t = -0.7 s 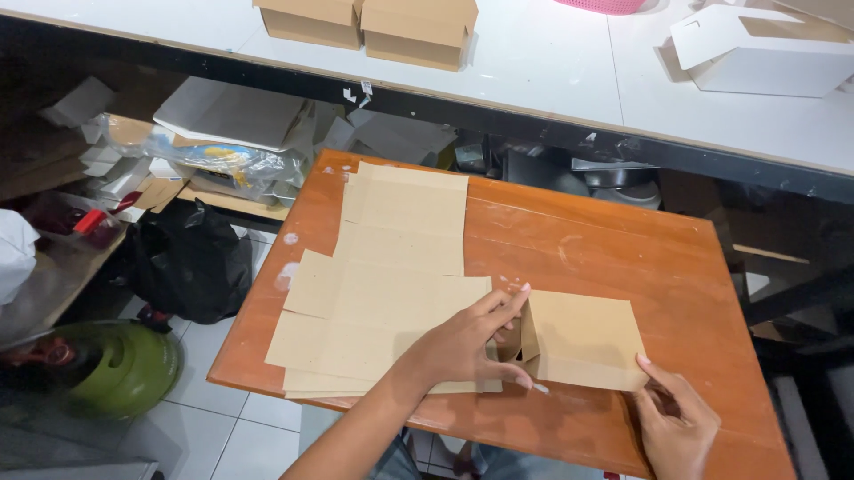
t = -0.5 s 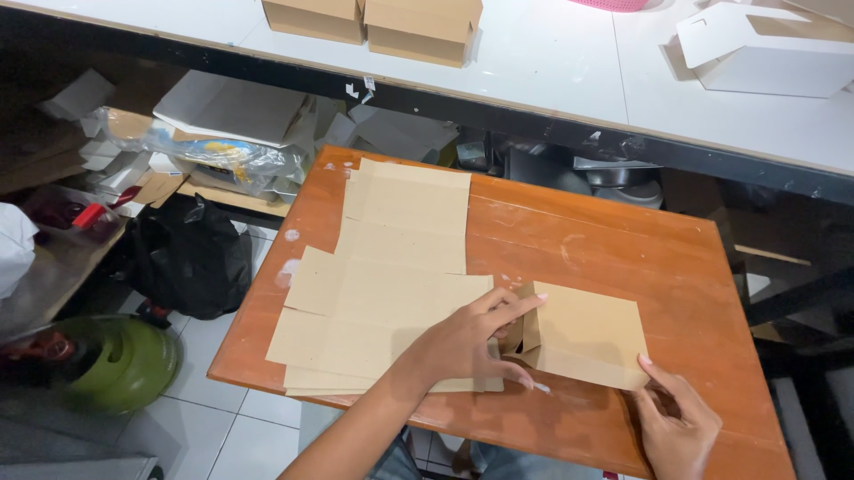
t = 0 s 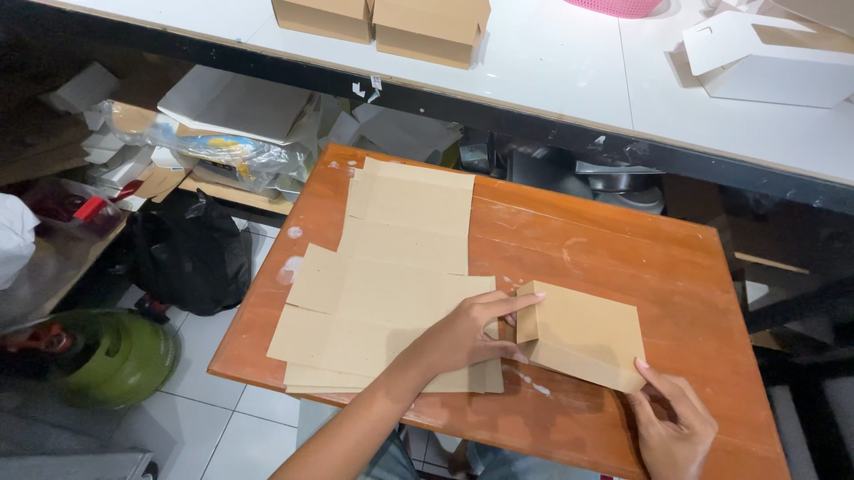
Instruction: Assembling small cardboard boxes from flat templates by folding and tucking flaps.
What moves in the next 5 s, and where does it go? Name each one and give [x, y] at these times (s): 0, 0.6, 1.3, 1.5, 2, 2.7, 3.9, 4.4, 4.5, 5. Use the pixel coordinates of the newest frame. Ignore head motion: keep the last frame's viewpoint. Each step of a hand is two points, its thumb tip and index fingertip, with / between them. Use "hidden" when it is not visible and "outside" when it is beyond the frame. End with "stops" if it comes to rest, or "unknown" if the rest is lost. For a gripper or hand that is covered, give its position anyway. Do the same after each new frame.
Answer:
brown cardboard box: [579, 335] [583, 332] [582, 333] [586, 334] [588, 334] [585, 334] [590, 330] [583, 324] [582, 324] [579, 315]
left hand: [525, 356]/[542, 299] [521, 338]/[537, 298] [525, 348]/[517, 337] [539, 345]/[525, 331] [523, 354]/[550, 335] [515, 351]/[529, 335] [494, 361]/[551, 330] [529, 354]/[521, 332] [522, 344]/[531, 324] [515, 323]/[545, 301]

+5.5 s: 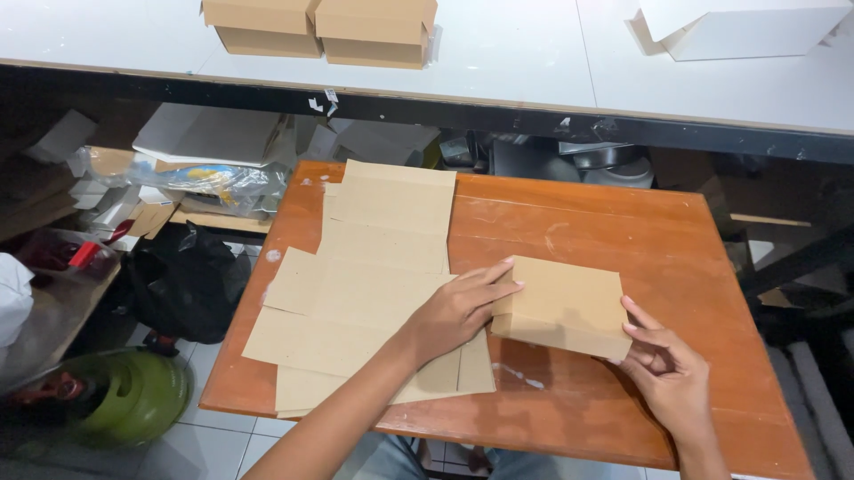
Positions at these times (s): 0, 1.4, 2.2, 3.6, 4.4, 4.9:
brown cardboard box: [560, 308] [565, 303] [567, 304] [569, 311] [589, 320] [585, 312]
left hand: [493, 298]/[521, 286] [502, 322]/[493, 326] [522, 330]/[503, 342] [530, 349]/[504, 309] [535, 377]/[553, 284] [536, 345]/[560, 298]
right hand: [617, 360]/[625, 334] [621, 359]/[630, 330] [622, 356]/[631, 331] [614, 358]/[626, 328] [632, 343]/[644, 282] [622, 331]/[640, 282]

